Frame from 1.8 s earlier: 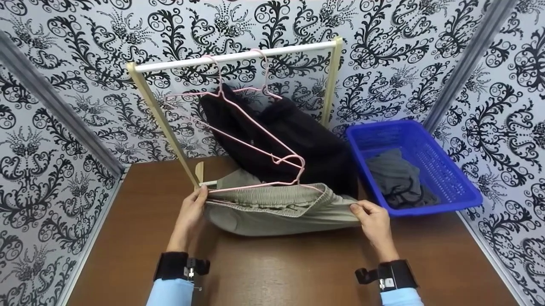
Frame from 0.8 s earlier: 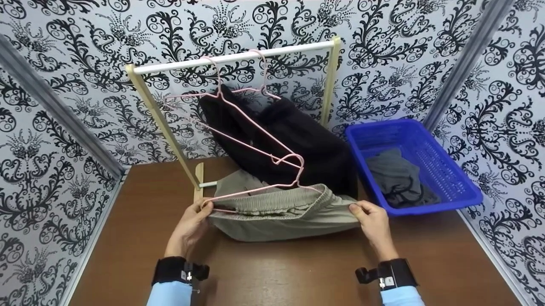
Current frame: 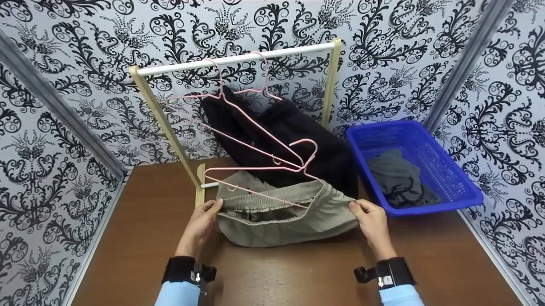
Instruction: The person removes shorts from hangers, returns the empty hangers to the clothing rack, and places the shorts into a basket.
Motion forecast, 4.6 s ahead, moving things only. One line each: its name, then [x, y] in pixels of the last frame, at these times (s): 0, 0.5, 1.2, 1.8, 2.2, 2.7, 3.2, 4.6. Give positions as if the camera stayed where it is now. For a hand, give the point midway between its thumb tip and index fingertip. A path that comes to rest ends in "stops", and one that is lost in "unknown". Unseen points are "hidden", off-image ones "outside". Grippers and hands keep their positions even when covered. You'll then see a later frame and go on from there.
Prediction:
pink wire hanger: [298, 179] [293, 177] [290, 176] [284, 180] [282, 182] [280, 184] [278, 186] [259, 183]
left hand: [225, 206] [228, 202] [237, 196] [248, 174] [253, 174] [260, 180] [257, 185] [237, 183]

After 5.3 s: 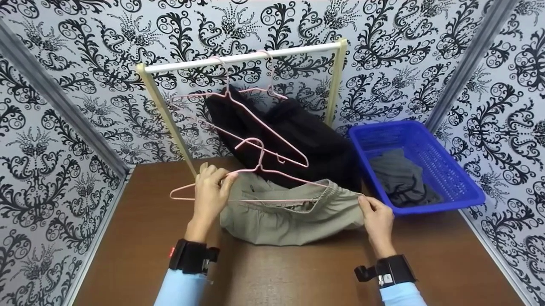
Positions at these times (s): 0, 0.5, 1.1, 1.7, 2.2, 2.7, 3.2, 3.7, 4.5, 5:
pink wire hanger: [259, 179] [254, 179] [253, 178] [253, 177] [257, 179] [266, 179] [274, 181] [276, 182] [276, 171] [275, 152]
left hand: [235, 180] [231, 180] [230, 179] [231, 179] [233, 178] [242, 178] [251, 180] [252, 181] [238, 170] [229, 170]
right hand: [361, 199] [362, 203] [363, 207] [364, 211] [365, 205] [361, 193] [350, 200] [353, 203] [356, 200] [355, 193]

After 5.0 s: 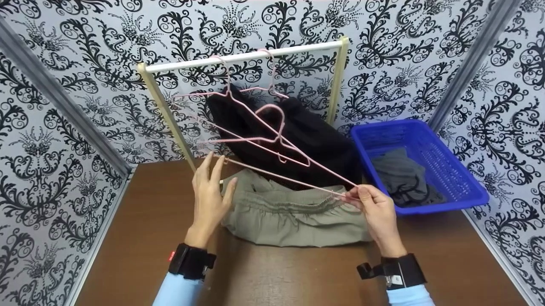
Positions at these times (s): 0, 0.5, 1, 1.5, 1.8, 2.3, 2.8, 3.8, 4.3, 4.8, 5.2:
pink wire hanger: [276, 151] [274, 132] [261, 121] [245, 115] [237, 110] [231, 107] stops
left hand: [231, 170] [229, 175] [227, 179] [232, 179] [234, 180] [236, 181] [236, 183] [245, 190] [248, 189] [254, 189] [259, 191]
right hand: [357, 193] [354, 181] [348, 168] [336, 158] [327, 152] [312, 145] [305, 145] [313, 156] [329, 171] [316, 193] [304, 201]

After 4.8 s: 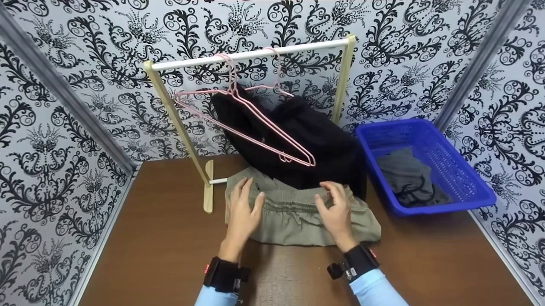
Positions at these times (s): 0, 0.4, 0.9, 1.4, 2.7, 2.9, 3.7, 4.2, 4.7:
khaki shorts: [298, 215] [298, 215] [298, 215] [293, 216] [296, 207] [298, 206] [310, 204] [319, 204] [326, 206]
left hand: [259, 188] [263, 190] [263, 195] [264, 201] [263, 205] [262, 205] [267, 206] [272, 205] [279, 205]
right hand: [320, 192] [308, 200] [299, 210] [292, 214] [306, 207] [311, 204] [336, 193] [346, 188] [355, 188]

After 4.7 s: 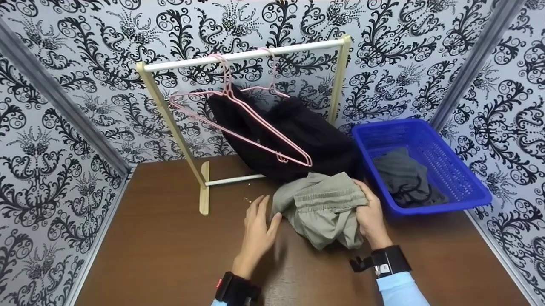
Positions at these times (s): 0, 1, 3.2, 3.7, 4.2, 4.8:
khaki shorts: [323, 208] [342, 205] hidden hidden [439, 142] [415, 161]
left hand: [275, 206] [295, 207] [307, 202] [307, 202] stops
right hand: [352, 189] [373, 181] unknown

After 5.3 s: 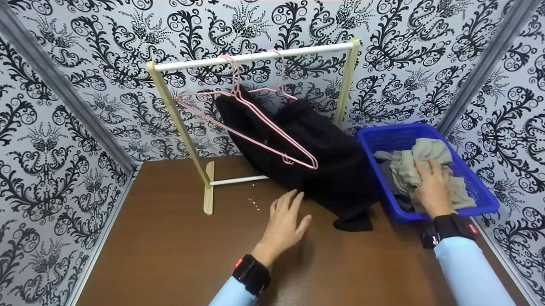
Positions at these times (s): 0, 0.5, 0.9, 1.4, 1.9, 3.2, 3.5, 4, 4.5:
left hand: [307, 206] [305, 207] [300, 208] [292, 209] [285, 203] [279, 182] [279, 178] [277, 171] [278, 171]
right hand: [421, 175] [406, 187] [402, 190] [403, 180] [391, 164] [366, 157] [364, 151] [361, 141] [354, 137]

